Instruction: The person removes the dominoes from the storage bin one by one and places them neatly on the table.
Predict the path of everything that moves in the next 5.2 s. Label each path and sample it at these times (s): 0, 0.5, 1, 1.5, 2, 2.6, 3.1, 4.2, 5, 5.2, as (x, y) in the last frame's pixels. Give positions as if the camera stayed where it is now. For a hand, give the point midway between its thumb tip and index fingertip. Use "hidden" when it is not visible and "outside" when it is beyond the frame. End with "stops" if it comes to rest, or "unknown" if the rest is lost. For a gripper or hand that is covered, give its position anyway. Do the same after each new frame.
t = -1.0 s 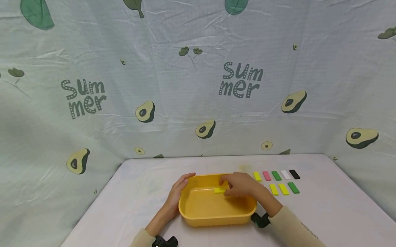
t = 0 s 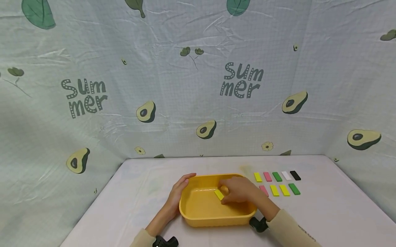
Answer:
yellow domino: (219, 195) (219, 195) (221, 191) (226, 180) (233, 172) (243, 171) (269, 171) (302, 180) (303, 183) (303, 183)
right hand: (217, 197) (217, 197) (218, 193) (223, 183) (230, 176) (240, 175) (266, 174) (299, 182) (299, 185) (299, 185)

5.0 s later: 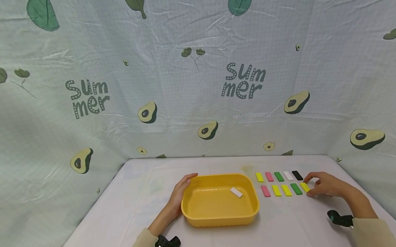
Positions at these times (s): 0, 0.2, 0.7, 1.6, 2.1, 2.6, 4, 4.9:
right hand: (302, 188) (302, 188) (303, 186) (276, 173) (262, 174) (240, 181) (235, 191) (230, 194)

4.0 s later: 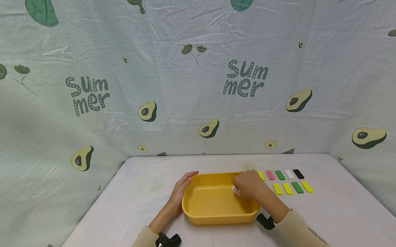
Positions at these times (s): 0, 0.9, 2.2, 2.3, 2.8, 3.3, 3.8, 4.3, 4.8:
white domino: (236, 191) (229, 192) (226, 194) (226, 193) (229, 183) (235, 173) (241, 166) (250, 159) (255, 157)
right hand: (236, 190) (230, 193) (223, 196) (222, 195) (226, 185) (231, 176) (238, 169) (247, 162) (252, 160)

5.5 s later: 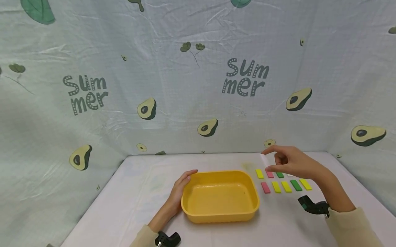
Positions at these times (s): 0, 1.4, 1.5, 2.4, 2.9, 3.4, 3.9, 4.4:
white domino: (265, 161) (299, 173) (295, 175) (274, 193) (275, 197) (275, 200) (272, 202) (273, 203)
right hand: (262, 164) (296, 175) (292, 176) (271, 194) (272, 198) (273, 202) (270, 203) (269, 205)

